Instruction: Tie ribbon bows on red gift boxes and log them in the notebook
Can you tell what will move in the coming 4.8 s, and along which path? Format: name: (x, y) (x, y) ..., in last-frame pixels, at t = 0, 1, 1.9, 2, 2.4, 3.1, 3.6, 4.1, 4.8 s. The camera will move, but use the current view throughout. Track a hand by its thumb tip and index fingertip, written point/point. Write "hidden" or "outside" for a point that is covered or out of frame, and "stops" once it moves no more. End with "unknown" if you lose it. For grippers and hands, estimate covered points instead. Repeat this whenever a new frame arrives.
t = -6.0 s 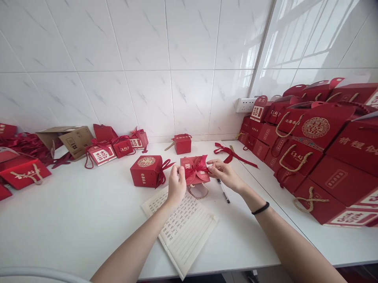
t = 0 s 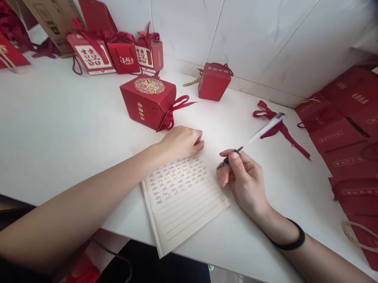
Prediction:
red gift box with round gold emblem and bright ribbon: (149, 102) (149, 102) (149, 102) (149, 102) (149, 102) (137, 103) (177, 91) (227, 130) (218, 125)
clear pen with black grip: (252, 140) (263, 178) (265, 179) (265, 178) (272, 165) (260, 159) (247, 152) (264, 159) (264, 161)
left hand: (201, 141)/(193, 147) (202, 143)/(195, 148) (202, 143)/(196, 147) (202, 143)/(196, 147) (200, 144)/(194, 150) (171, 99)/(169, 83) (162, 71)/(163, 68) unknown
right hand: (228, 153)/(220, 157) (215, 167)/(228, 184) (217, 168)/(231, 183) (217, 169)/(231, 183) (231, 149)/(243, 167) (246, 133)/(235, 140) (238, 129)/(231, 137) (248, 136)/(247, 135) (243, 152)/(244, 140)

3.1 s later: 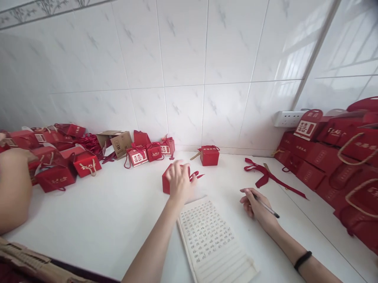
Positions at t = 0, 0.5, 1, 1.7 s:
red gift box with round gold emblem and bright ribbon: (172, 181) (195, 170) (231, 187) (224, 186)
clear pen with black grip: (264, 205) (250, 201) (262, 204) (259, 204)
left hand: (193, 175)/(190, 167) (188, 165)/(186, 161) unknown
right hand: (244, 187)/(241, 193) (236, 186)/(236, 191) (243, 190)/(244, 188) (242, 201)/(242, 192)

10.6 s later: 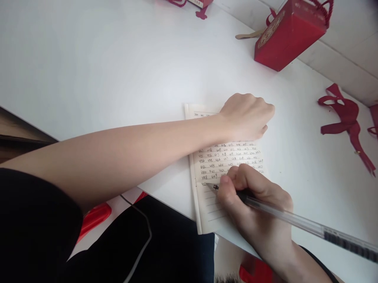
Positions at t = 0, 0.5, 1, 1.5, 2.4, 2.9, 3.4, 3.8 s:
clear pen with black grip: (292, 219) (331, 159) (276, 139) (276, 142) (273, 151) (338, 158) (322, 169) (308, 159)
red gift box with dark ribbon, gold emblem and rope handle: hidden hidden outside outside outside hidden outside (367, 115)
left hand: (256, 123)/(255, 125) (251, 123)/(240, 127) (247, 98)/(240, 107) outside outside unknown
right hand: (225, 178)/(249, 205) (305, 122)/(302, 126) (299, 131)/(287, 118) (299, 124)/(284, 119) (292, 122)/(279, 121) outside outside/(337, 124) outside

